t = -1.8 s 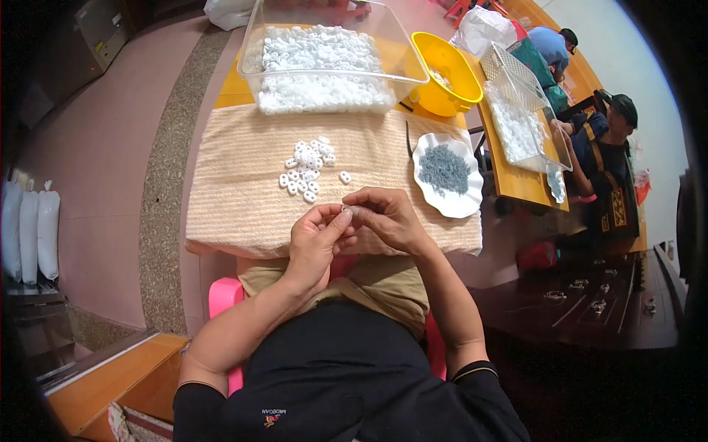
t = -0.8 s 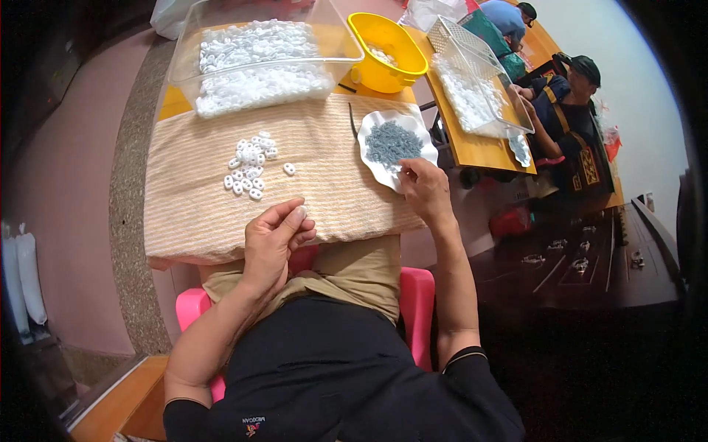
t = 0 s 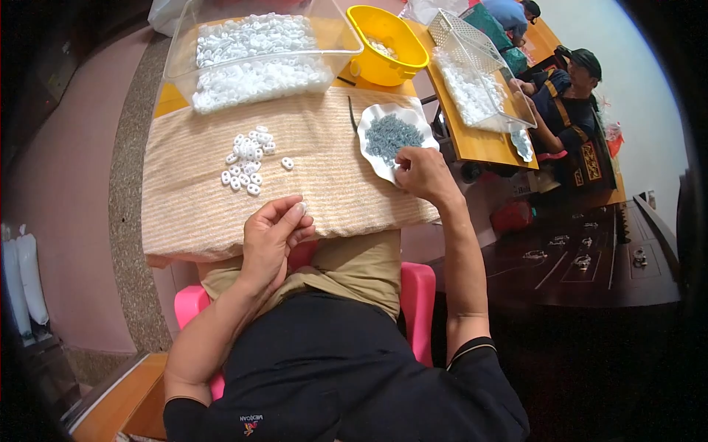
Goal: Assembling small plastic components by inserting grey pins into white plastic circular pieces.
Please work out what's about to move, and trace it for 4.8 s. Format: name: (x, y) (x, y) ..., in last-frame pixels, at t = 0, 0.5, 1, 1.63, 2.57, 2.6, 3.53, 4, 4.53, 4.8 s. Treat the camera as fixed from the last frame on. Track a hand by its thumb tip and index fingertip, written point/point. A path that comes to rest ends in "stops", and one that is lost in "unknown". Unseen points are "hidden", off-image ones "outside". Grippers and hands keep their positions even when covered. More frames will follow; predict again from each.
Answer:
small white plastic insert: (302, 206) (310, 209) (313, 216) (313, 218) (315, 218) (315, 218) (316, 221) (316, 219) (307, 210) (302, 206)
small grey pin: hidden hidden (319, 216) (320, 218) (320, 218) (320, 218) hidden hidden (314, 207) (309, 202)
left hand: (298, 208)/(301, 201) (305, 213)/(306, 202) (312, 219)/(311, 210) (310, 218)/(306, 213) (311, 218)/(310, 214) (312, 219)/(309, 214) (313, 222)/(310, 218) (313, 220)/(313, 215) (301, 210)/(301, 204) (297, 207)/(295, 200)
right hand: (402, 168)/(402, 161) (384, 180)/(382, 175) (325, 213)/(323, 206) (328, 214)/(325, 209) (326, 216)/(323, 214) (326, 215)/(323, 214) (324, 221)/(320, 219) (325, 221)/(321, 219) (328, 205)/(321, 200) (311, 171)/(300, 163)

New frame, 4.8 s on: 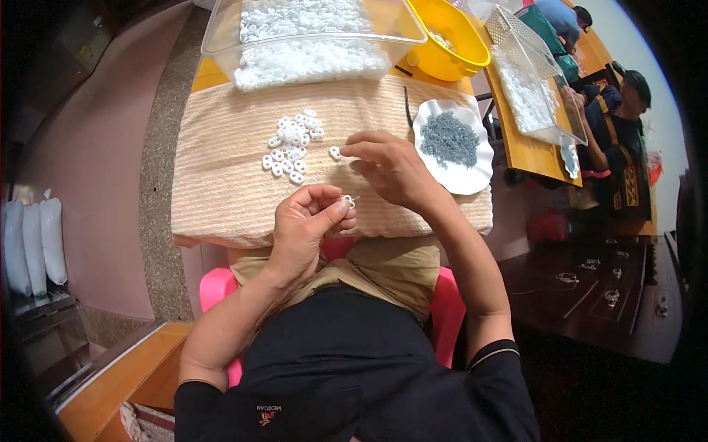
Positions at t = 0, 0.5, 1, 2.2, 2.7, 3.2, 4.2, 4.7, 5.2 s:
white oval two-hole plastic shell: (335, 152) hidden hidden (361, 179) (357, 188) (356, 192) (355, 193) (352, 196) (351, 198)
right hand: (360, 164)/(348, 154) (358, 156)/(346, 146) (375, 165)/(361, 154) (365, 190)/(354, 171) (363, 201)/(351, 183) (363, 204)/(350, 184) (361, 206)/(349, 188) (358, 208)/(346, 189) (357, 208)/(345, 193)

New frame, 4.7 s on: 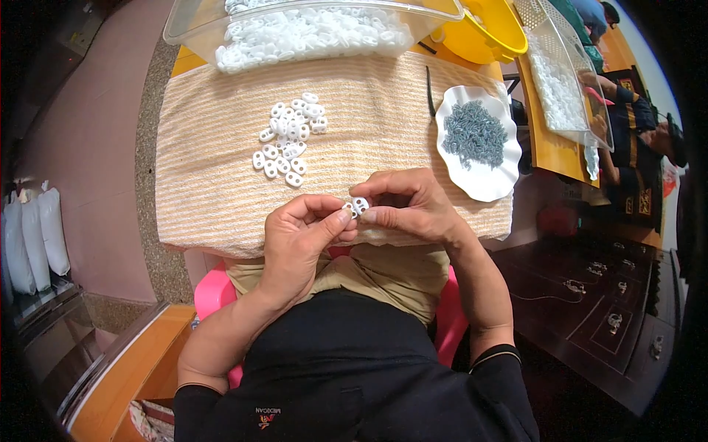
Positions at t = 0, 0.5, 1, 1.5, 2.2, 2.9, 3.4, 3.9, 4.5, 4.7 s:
white oval two-hole plastic shell: (361, 206) (359, 208) (360, 211) (354, 222) (363, 218) hidden hidden hidden hidden hidden
left hand: (343, 212)/(343, 204) (343, 214)/(346, 205) (346, 216)/(342, 205) (348, 223)/(331, 208) (348, 220)/(339, 214) (359, 227)/(354, 222) (360, 228)/(357, 225) (366, 231)/(363, 227) (355, 221)/(353, 219) (348, 214)/(348, 206)
right hand: (367, 217)/(354, 194) (365, 218)/(351, 198) (367, 222)/(351, 203) (363, 236)/(346, 211) (365, 229)/(359, 220) (471, 96)/(465, 84) (490, 41)/(494, 27) (337, 132)/(334, 116) (354, 143)/(350, 134) (360, 172)/(359, 166)

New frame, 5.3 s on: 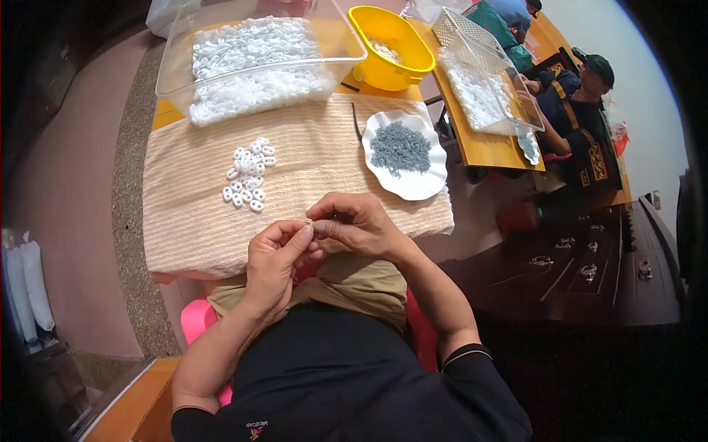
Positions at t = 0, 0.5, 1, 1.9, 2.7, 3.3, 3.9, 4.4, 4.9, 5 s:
small white plastic insert: (309, 222) (308, 224) (310, 227) (317, 234) stops
left hand: (305, 229)/(309, 225) (308, 233)/(309, 227) (306, 233)/(306, 229) (315, 238)/(315, 224) (315, 241)/(315, 228) stops
right hand: (317, 227)/(312, 217) (316, 228)/(316, 216) (339, 234)/(338, 220) (405, 174)/(405, 167) (404, 173)/(402, 168) (403, 171)/(400, 167) (399, 171)/(399, 166) (408, 171)/(402, 165) (409, 174)/(409, 167) (407, 176)/(410, 170)

